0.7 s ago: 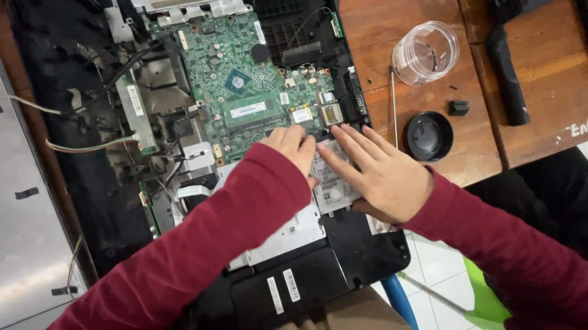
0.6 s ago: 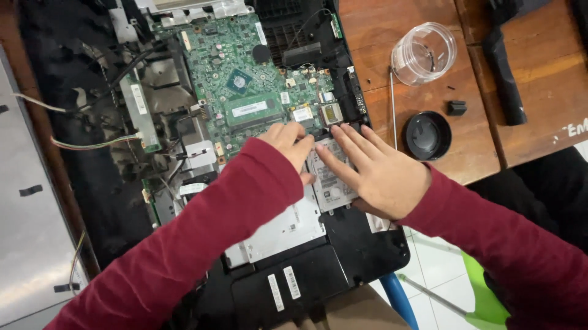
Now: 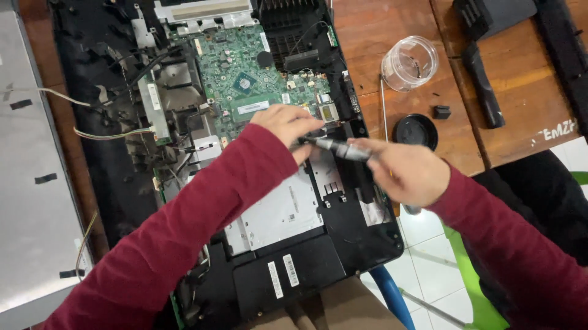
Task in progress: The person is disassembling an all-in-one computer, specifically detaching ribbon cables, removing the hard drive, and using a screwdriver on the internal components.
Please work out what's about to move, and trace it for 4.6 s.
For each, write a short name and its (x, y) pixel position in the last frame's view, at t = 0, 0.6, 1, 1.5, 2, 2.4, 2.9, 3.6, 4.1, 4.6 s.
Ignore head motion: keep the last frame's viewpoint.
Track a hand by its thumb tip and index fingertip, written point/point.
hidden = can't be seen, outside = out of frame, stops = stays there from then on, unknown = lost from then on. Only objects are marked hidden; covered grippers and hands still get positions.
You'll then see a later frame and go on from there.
hard drive in metal caddy: (338, 148) (380, 152) (356, 210) (329, 159) (328, 162) (328, 163) (326, 164) (328, 166) stops
left hand: (313, 150)/(319, 126) (334, 143)/(337, 130) (312, 179)/(328, 168) (269, 169)/(271, 156) (266, 168)/(270, 156) (267, 169)/(270, 158) (265, 169)/(270, 158) (275, 170)/(279, 142) (329, 216)/(330, 145) (329, 215)/(329, 149)
right hand: (373, 166)/(364, 151) (439, 153)/(385, 148) (386, 253)/(328, 133) (347, 188)/(323, 125) (359, 188)/(317, 137) (355, 197)/(312, 137) (361, 214)/(313, 142) (355, 207)/(316, 145) (350, 211)/(322, 147) (352, 211)/(325, 153)

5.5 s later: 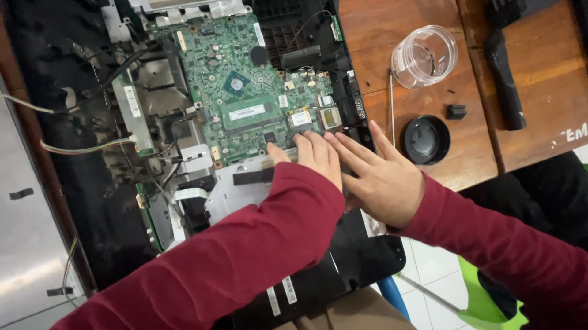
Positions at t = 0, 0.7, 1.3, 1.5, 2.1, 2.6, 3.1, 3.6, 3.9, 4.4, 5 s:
hard drive in metal caddy: (344, 180) (330, 178) (344, 171) (343, 166) (341, 177) (347, 177) (347, 179) (339, 174) (342, 167) (327, 171) (333, 177)
left hand: (333, 169)/(319, 138) (311, 187)/(307, 158) (330, 162)/(321, 138) (335, 162)/(324, 141) (331, 189)/(330, 118) (332, 160)/(338, 130) (327, 173)/(339, 133) (328, 185)/(316, 111) (322, 138)/(314, 114) (284, 156)/(282, 134) (314, 181)/(316, 169)
right hand: (336, 197)/(326, 164) (341, 217)/(318, 149) (356, 193)/(338, 157) (356, 175)/(338, 159) (356, 189)/(338, 165) (360, 201)/(335, 164) (359, 201)/(334, 168) (334, 199)/(333, 140) (330, 167)/(325, 134) (329, 207)/(327, 157) (326, 226)/(324, 159)

